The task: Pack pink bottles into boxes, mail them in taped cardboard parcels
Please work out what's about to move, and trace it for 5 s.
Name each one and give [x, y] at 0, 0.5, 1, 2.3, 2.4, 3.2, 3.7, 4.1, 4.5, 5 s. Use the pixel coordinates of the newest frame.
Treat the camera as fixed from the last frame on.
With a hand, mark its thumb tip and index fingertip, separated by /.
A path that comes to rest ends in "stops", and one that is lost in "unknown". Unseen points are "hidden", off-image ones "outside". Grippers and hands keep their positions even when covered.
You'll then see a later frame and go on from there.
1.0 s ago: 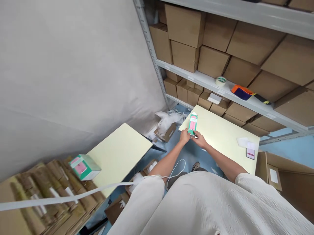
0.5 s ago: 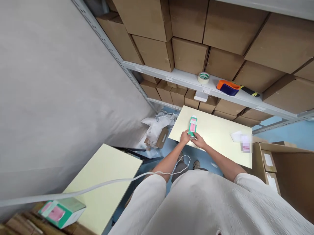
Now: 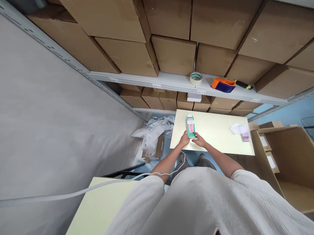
green and white product box: [190, 127] [190, 123] [190, 124] [186, 120] stops
right hand: [192, 140]/[191, 132] [194, 133]/[193, 125] [191, 123]/[191, 118] [187, 120]/[187, 113] [187, 121]/[187, 114] [193, 114]/[191, 107] [189, 120]/[189, 119] [188, 118]/[188, 118] [189, 121]/[188, 120] [188, 121]/[186, 112]

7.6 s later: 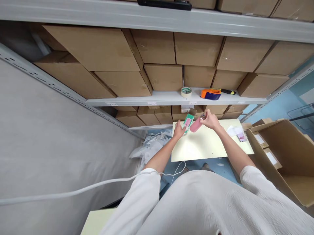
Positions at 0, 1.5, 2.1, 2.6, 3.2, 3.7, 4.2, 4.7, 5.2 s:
pink bottle with silver cap: [197, 124] [190, 125] [189, 126] [188, 129] [191, 129] [203, 131] [209, 131] stops
right hand: [201, 120]/[205, 116] [189, 131]/[191, 126] [189, 129]/[190, 125] [191, 126]/[191, 126] [191, 130]/[192, 124] [201, 134]/[203, 127] [208, 134]/[209, 129] [209, 135]/[209, 128] [195, 136]/[193, 130]

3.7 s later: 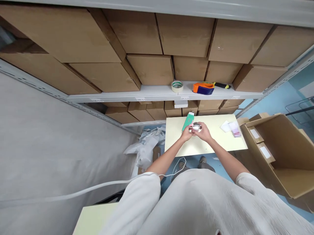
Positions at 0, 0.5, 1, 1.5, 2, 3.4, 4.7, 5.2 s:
green and white product box: [188, 121] [188, 121] [188, 121] [188, 121] [186, 123] [180, 127] stops
pink bottle with silver cap: [195, 128] [202, 128] stops
left hand: [196, 133]/[194, 126] [201, 131]/[198, 125] [195, 132]/[193, 127] [181, 126]/[181, 123] [182, 133]/[182, 126] [181, 131]/[180, 122] [178, 129]/[180, 124] [177, 130]/[180, 123]
right hand: [193, 131]/[196, 124] [201, 130]/[203, 125] [203, 131]/[203, 124] [187, 132]/[185, 127] [186, 135]/[186, 128] [183, 129]/[182, 124] [184, 127]/[183, 126] [182, 133]/[181, 129]

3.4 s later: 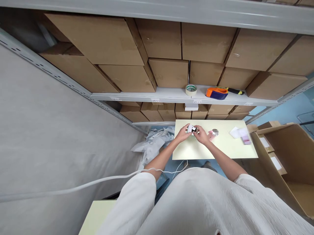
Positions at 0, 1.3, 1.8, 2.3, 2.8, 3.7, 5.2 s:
left hand: [191, 133]/[191, 124] [189, 131]/[191, 126] [187, 132]/[191, 125] [187, 133]/[190, 125] [189, 136]/[191, 127] [190, 138]/[193, 128] [185, 136]/[185, 123]
right hand: [194, 132]/[193, 127] [195, 130]/[194, 129] [192, 136]/[191, 132] [193, 135]/[193, 134] [192, 133]/[192, 130] [194, 134]/[194, 132] [197, 137]/[195, 125]

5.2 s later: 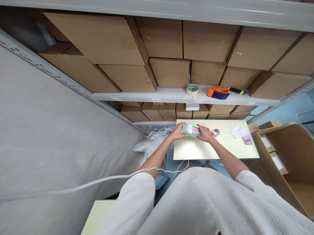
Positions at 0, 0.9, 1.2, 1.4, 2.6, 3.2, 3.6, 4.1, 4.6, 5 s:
pink bottle with silver cap: [215, 133] [215, 133] [215, 133] [215, 133] [214, 134] [210, 116] [191, 128] [189, 130] [191, 130] hidden
left hand: [186, 136]/[186, 123] [188, 136]/[188, 126] [189, 135]/[187, 126] [190, 134]/[186, 125] [193, 134]/[188, 126] [194, 133]/[186, 122] [193, 133]/[184, 121] [191, 135]/[186, 122] [189, 132]/[188, 122] [188, 133]/[187, 125]
right hand: [198, 137]/[196, 125] [193, 133]/[197, 119] [196, 126]/[194, 123] [194, 129]/[192, 125] [213, 132]/[215, 130] [210, 118]/[213, 108] [194, 131]/[191, 123] [189, 132]/[188, 127] [197, 123]/[197, 121] [190, 131]/[189, 129]

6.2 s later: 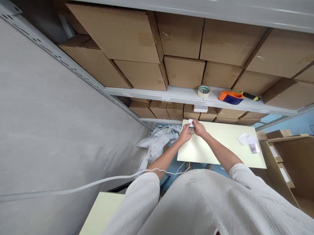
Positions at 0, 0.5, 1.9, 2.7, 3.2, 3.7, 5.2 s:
orange and blue tape dispenser: [231, 97] [231, 97] [235, 116] [245, 146] [241, 143] [247, 143] hidden
left hand: [190, 133]/[191, 123] [189, 130]/[189, 121] [221, 139]/[225, 135] [229, 152]/[233, 149] [234, 155]/[236, 151] [234, 159]/[236, 154] outside
right hand: [194, 128]/[192, 124] [195, 126]/[192, 122] [238, 123]/[235, 118] [245, 152]/[245, 149] [242, 148]/[240, 144] [243, 150]/[240, 147] outside

